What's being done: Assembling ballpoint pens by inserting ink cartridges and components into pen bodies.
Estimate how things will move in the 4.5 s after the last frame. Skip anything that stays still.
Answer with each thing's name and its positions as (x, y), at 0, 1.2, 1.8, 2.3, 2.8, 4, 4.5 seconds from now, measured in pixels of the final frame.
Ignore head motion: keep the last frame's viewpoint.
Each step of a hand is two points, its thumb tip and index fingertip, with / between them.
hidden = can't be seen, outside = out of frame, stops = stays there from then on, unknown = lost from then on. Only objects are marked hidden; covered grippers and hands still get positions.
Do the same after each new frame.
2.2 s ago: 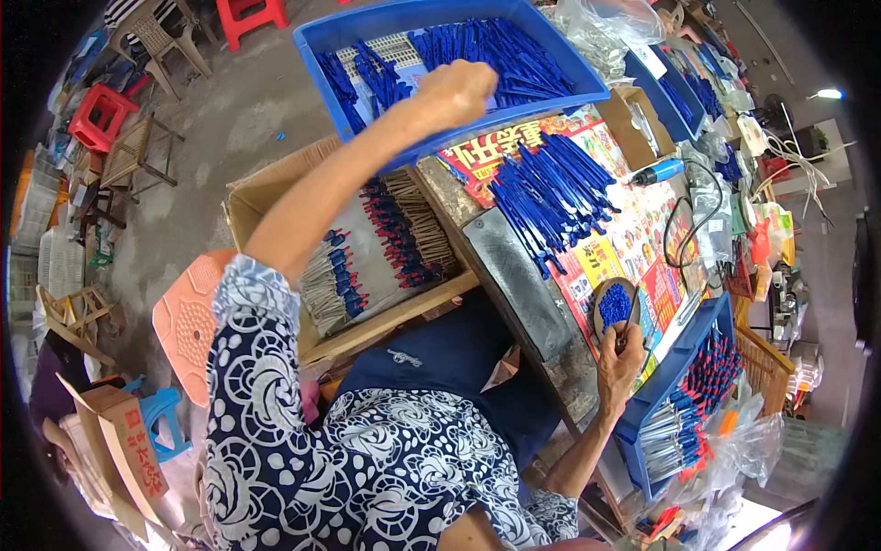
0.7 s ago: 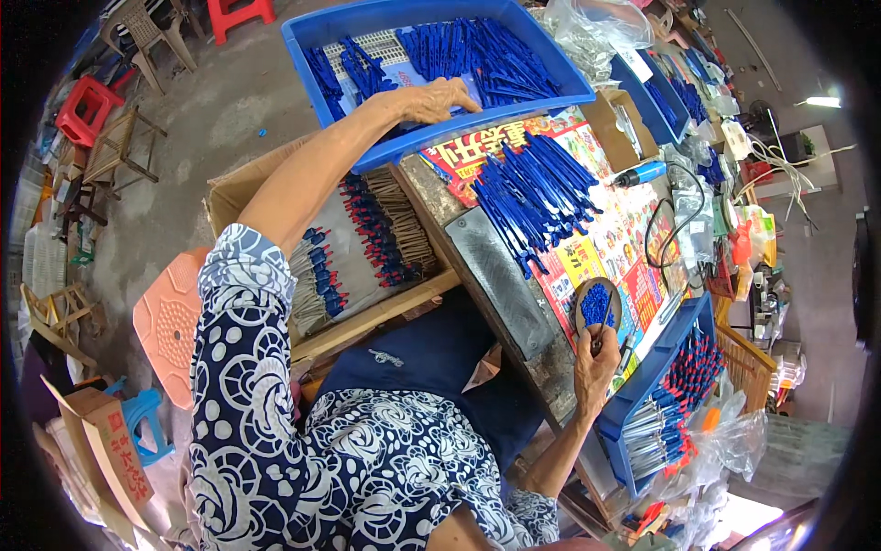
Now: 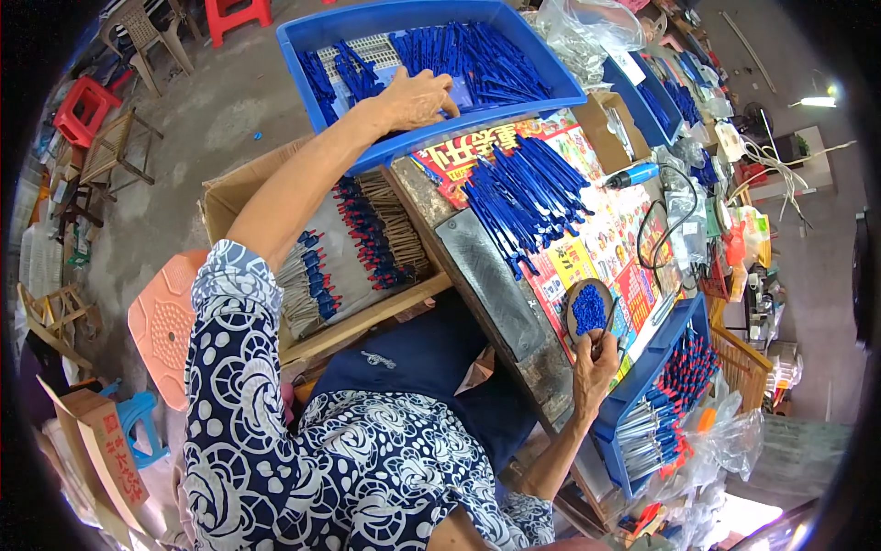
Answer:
metal rod tool with thick dark handle: (603, 335) (600, 340) (594, 340) (621, 352) (592, 361) (548, 348) (543, 349)
blue plastic pen body: hidden hidden (436, 72) (546, 256) (527, 340) (509, 339) (499, 341)
left hand: (435, 125)/(451, 114) (410, 101)/(414, 97) (410, 83)/(408, 83) (536, 257)/(534, 244) (546, 320)/(541, 321) (513, 349)/(516, 339) (504, 349)/(510, 339)
right hand: (586, 337)/(587, 342) (583, 341)/(584, 346) (577, 339)/(579, 346) (592, 340)/(594, 340) (560, 349)/(559, 348) (520, 343)/(517, 341) (514, 345)/(510, 345)

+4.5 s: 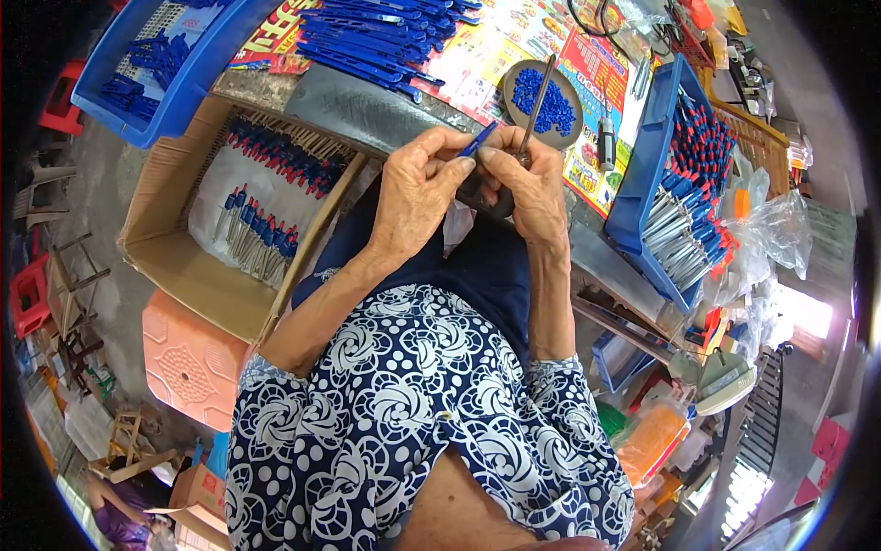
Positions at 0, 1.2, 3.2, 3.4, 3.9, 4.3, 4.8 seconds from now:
metal rod tool with thick dark handle: (526, 142) (510, 142) (553, 111) (528, 101) (512, 97) (518, 96) (547, 96)
blue plastic pen body: (463, 156) (425, 170) (406, 139) (395, 105) (394, 3) hidden hidden
left hand: (473, 162)/(476, 147) (429, 182)/(433, 152) (411, 142)/(416, 136) (394, 109)/(397, 106) (395, 4)/(401, 0) outside outside
right hand: (485, 152)/(483, 155) (499, 135)/(487, 128) (544, 123)/(544, 118) (529, 117)/(535, 115) (527, 119)/(536, 122) (529, 120)/(542, 122) (549, 120)/(555, 121)

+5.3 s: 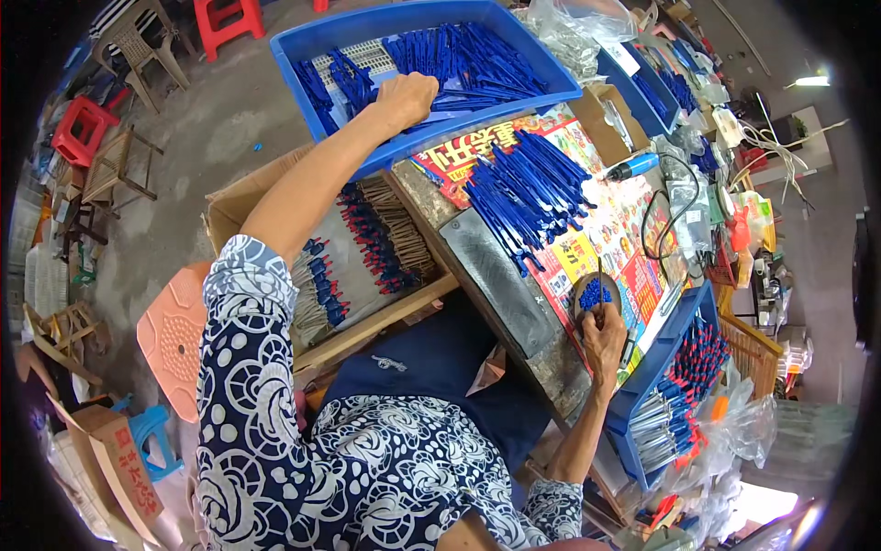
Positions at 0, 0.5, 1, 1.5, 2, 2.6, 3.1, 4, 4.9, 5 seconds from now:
metal rod tool with thick dark handle: (600, 300) (606, 301) (612, 306) (622, 312) (619, 319) (593, 328) (592, 326) (590, 323) (586, 328) (578, 325)
blue plastic pen body: hidden hidden hidden (420, 60) (521, 294) (554, 322) (552, 322) (550, 320) (502, 337) (501, 338)
left hand: (416, 102)/(418, 100) (424, 109)/(423, 108) (417, 99)/(420, 100) (438, 71)/(440, 56) (540, 256)/(552, 258) (555, 327)/(556, 322) (554, 330)/(557, 324) (550, 325)/(551, 321) (510, 334)/(512, 307) (512, 334)/(512, 308)
right hand: (591, 314)/(595, 316) (596, 313)/(600, 315) (599, 317)/(604, 320) (608, 319)/(609, 323) (593, 314)/(591, 315) (568, 326)/(565, 327) (565, 326)/(561, 329) (563, 319)/(561, 322) (558, 319)/(561, 310) (549, 319)/(554, 310)

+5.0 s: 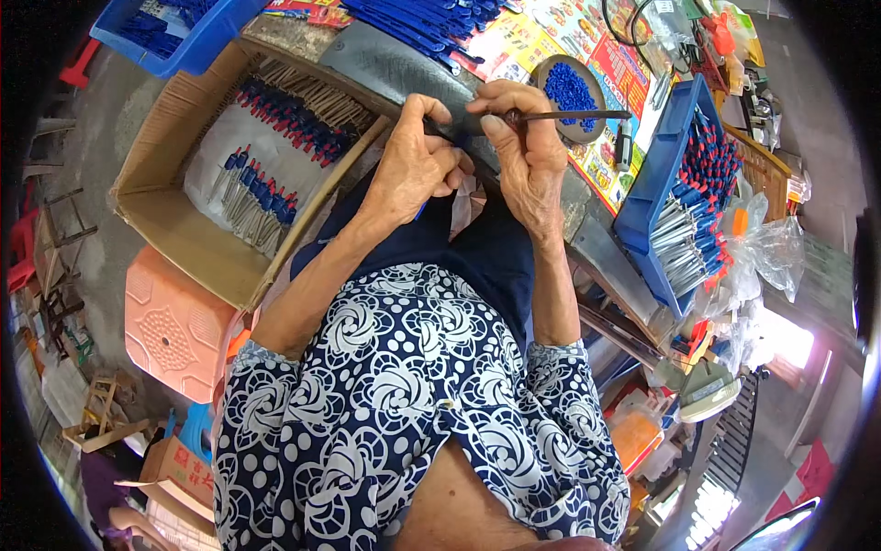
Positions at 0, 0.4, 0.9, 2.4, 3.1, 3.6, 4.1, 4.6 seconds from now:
metal rod tool with thick dark handle: (540, 117) (513, 130) (604, 141) (545, 115) (550, 114) (551, 109) (556, 110) (639, 137)
blue plastic pen body: (445, 163) (442, 158) (447, 154) (477, 145) (476, 147) (473, 142) stops
left hand: (457, 153)/(447, 122) (461, 154)/(445, 124) (461, 122)/(467, 119) (492, 132)/(492, 128) (488, 119)/(501, 120) (477, 113)/(501, 114) stops
right hand: (494, 118)/(497, 104) (499, 128)/(503, 112) (593, 131)/(586, 117) (518, 112)/(509, 109) (513, 119)/(512, 106) (514, 116)/(511, 108) (518, 118)/(516, 109) (628, 137)/(632, 139)

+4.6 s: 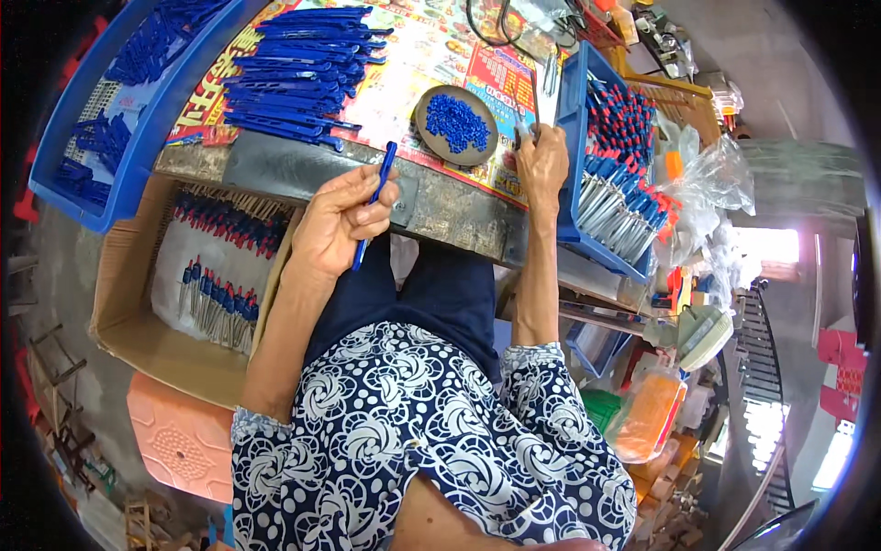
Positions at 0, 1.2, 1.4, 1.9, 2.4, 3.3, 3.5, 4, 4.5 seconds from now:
metal rod tool with thick dark handle: (537, 131) (464, 211) (455, 214) (454, 212) (453, 213) (480, 205) (532, 136) (538, 134) (435, 168)
blue plastic pen body: (373, 202) (369, 189) (372, 188) (375, 189) (377, 188) (362, 187) (355, 197) (351, 226) (354, 235)
small black and silver screwdriver: (523, 138) (432, 228) (428, 230) (429, 228) (430, 229) (464, 227) (525, 147) (524, 142) (518, 158)
left hand: (369, 179)/(390, 175) (364, 164)/(386, 153) (371, 164)/(387, 157) (381, 168)/(389, 160) (384, 171)/(394, 159) (369, 169)/(375, 160) (357, 183)/(366, 168) (360, 221)/(359, 195) (363, 231)/(348, 214)
right hand: (526, 136)/(532, 135) (443, 245)/(428, 199) (439, 248)/(423, 204) (440, 248)/(423, 205) (443, 247)/(425, 207) (478, 219)/(472, 179) (518, 158)/(524, 130) (528, 147)/(542, 127) (398, 173)/(382, 156)

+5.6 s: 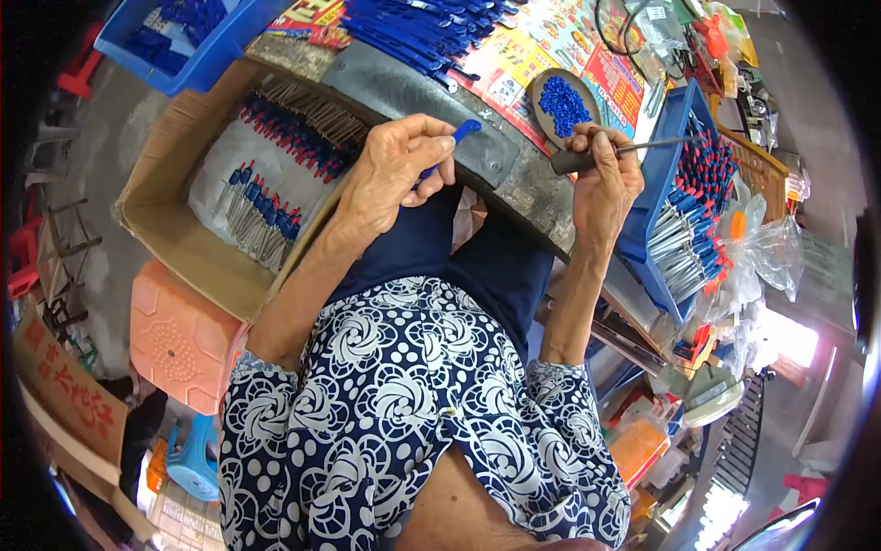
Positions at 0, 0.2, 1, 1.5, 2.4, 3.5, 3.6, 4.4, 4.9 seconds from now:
metal rod tool with thick dark handle: (613, 152) (598, 148) (555, 93) (555, 105) (580, 108) (581, 101) (580, 100) (576, 97) (606, 83)
blue plastic pen body: (435, 161) (428, 147) (415, 8) hidden hidden hidden hidden hidden hidden
crumpled white sheet: hidden hidden (132, 363) (132, 363) (132, 363) (132, 363) (132, 363) (166, 286) (207, 288)
left hand: (449, 144)/(454, 142) (447, 130)/(448, 137) (430, 4)/(428, 1) outside outside (221, 266)/(187, 239) (225, 297)/(188, 276) (163, 313)/(151, 316) (241, 221)/(208, 193)
right hand: (605, 138)/(598, 128) (590, 132)/(585, 127) (561, 115)/(565, 118) (560, 115)/(564, 116) (572, 110)/(584, 112) (573, 104)/(587, 111) (571, 103)/(585, 112) (572, 110)/(577, 111) (585, 100)/(584, 100)

